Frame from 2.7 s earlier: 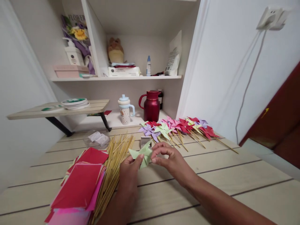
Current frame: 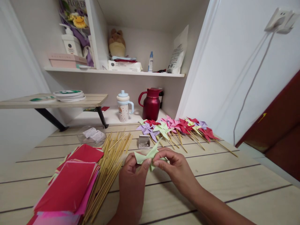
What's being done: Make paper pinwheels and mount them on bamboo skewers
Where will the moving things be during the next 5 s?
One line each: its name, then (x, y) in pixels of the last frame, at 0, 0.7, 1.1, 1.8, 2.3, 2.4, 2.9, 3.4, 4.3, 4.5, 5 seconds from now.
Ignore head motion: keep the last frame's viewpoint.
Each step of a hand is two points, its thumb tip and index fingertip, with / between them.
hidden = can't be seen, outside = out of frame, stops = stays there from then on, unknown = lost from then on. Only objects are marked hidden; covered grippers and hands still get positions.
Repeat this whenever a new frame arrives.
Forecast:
light green paper pinwheel: (150, 157) (150, 157) (150, 157) (154, 159) (158, 159) (161, 162) (166, 168) (169, 172) (175, 177) (174, 172) (172, 170)
left hand: (150, 159)/(150, 157) (151, 158)/(149, 156) (150, 158)/(148, 156) (151, 161)/(152, 162) (150, 162)/(153, 161) (150, 163)/(153, 160) (149, 166)/(156, 166) (151, 166)/(159, 166) (150, 171)/(161, 169) (152, 166)/(161, 164) (152, 167)/(161, 166)
right hand: (154, 161)/(155, 163) (153, 161)/(158, 159) (154, 158)/(159, 139) (154, 161)/(157, 160) (156, 161)/(158, 160) (158, 161)/(159, 162) (164, 163)/(162, 166) (165, 163)/(166, 168) (172, 169)/(166, 171) (172, 165)/(166, 166) (168, 162)/(165, 165)

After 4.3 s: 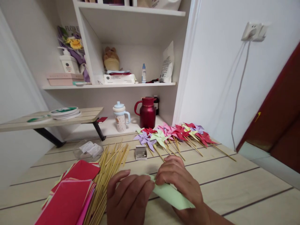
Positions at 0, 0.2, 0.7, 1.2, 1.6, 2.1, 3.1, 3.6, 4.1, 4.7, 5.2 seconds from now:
light green paper pinwheel: (166, 193) (166, 187) (165, 184) (164, 184) (162, 181) (151, 168) (164, 191) (163, 187) (155, 165) stops
left hand: (143, 188)/(153, 184) (145, 182)/(154, 180) (146, 182)/(154, 181) (145, 180)/(151, 180) (146, 177)/(152, 179) (147, 173)/(145, 169) (139, 190)/(154, 183) (142, 182)/(151, 176) (108, 158)/(110, 153) (115, 159)/(117, 161) (123, 163)/(120, 165)
right hand: (164, 185)/(158, 187) (165, 179)/(158, 182) (162, 176)/(157, 180) (162, 176)/(157, 180) (159, 176)/(155, 179) (153, 171)/(156, 168) (161, 186)/(162, 188) (160, 179)/(159, 182) (157, 164)/(160, 162) (158, 163)/(158, 158) (158, 164)/(158, 160)

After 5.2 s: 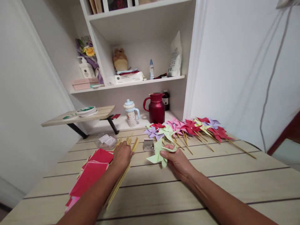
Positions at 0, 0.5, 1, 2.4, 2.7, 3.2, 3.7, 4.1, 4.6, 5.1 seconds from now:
light green paper pinwheel: (159, 154) (160, 153) (160, 154) (161, 156) (161, 155) (161, 157) (160, 156) (163, 154) (172, 142) (175, 139)
bamboo skewer: hidden hidden hidden hidden hidden hidden hidden (146, 178) (155, 183) (155, 183)
left hand: (133, 152)/(131, 154) (128, 153)/(126, 151) (125, 164)/(123, 167) (107, 175)/(110, 171) (111, 175)/(111, 178) (118, 172)/(117, 167) (117, 171)/(116, 169) (114, 169)/(115, 175) (116, 170)/(120, 175) (155, 157)/(154, 162)
right hand: (161, 153)/(162, 150) (161, 153)/(162, 151) (161, 153)/(160, 150) (161, 155)/(161, 151) (161, 155)/(159, 148) (161, 155)/(159, 150) (161, 155)/(161, 151) (163, 153)/(161, 148) (173, 141)/(174, 136) (178, 138)/(177, 134)

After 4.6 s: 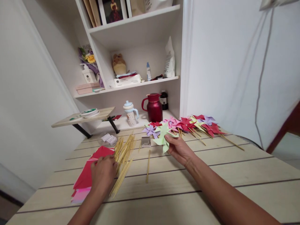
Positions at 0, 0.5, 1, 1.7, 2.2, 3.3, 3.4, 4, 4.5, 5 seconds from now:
light green paper pinwheel: (164, 137) (167, 134) (168, 135) (168, 139) (165, 145) (156, 157) (156, 157) (155, 155) (156, 155) (157, 153)
bamboo skewer: hidden (146, 151) (157, 155) (146, 144) (143, 145) (140, 146) (145, 149) (138, 145) (148, 150) (151, 153)
left hand: (116, 163)/(120, 167) (150, 151)/(150, 155) (160, 153)/(159, 159) (151, 148)/(152, 147) (145, 149)/(148, 145) (142, 146)/(146, 150) (145, 148)/(150, 150) (139, 146)/(144, 146) (147, 150)/(153, 153) (149, 156)/(155, 151)
right hand: (164, 136)/(166, 131) (169, 133)/(168, 130) (169, 133)/(167, 130) (168, 136)/(166, 133) (165, 142)/(166, 143) (159, 153)/(152, 153) (160, 154)/(152, 152) (160, 152)/(152, 151) stops

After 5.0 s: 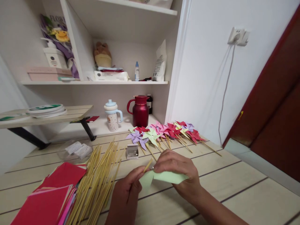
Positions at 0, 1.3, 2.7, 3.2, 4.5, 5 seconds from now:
light green paper pinwheel: (159, 178) (159, 178) (162, 176) (161, 177) (162, 178) (165, 181)
bamboo skewer: (143, 172) (144, 173) (148, 170) (150, 171) (150, 174) (150, 177)
left hand: (142, 178)/(149, 169) (140, 180)/(146, 169) (148, 174)/(148, 179) (149, 177)/(150, 179) (147, 179)/(150, 178) unknown

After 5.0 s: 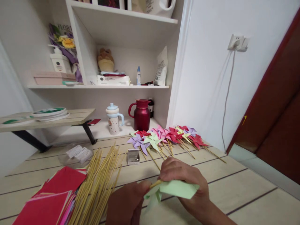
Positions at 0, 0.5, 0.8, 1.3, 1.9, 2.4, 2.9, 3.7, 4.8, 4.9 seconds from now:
light green paper pinwheel: (168, 189) (171, 196) (171, 184) (172, 188) (174, 186) (171, 185) (167, 180) (150, 160) (124, 155) (124, 155)
bamboo skewer: (152, 184) (152, 188) (146, 174) (148, 181) (149, 182) (148, 179) (145, 178) hidden (131, 180) (132, 179)
right hand: (165, 184)/(162, 180) (170, 191)/(162, 188) (172, 179)/(165, 177) (174, 182)/(166, 177) (173, 179)/(168, 180) (173, 182)/(168, 171) (164, 174)/(168, 157) (165, 159)/(172, 138) (138, 190)/(138, 193) (137, 193)/(138, 196)

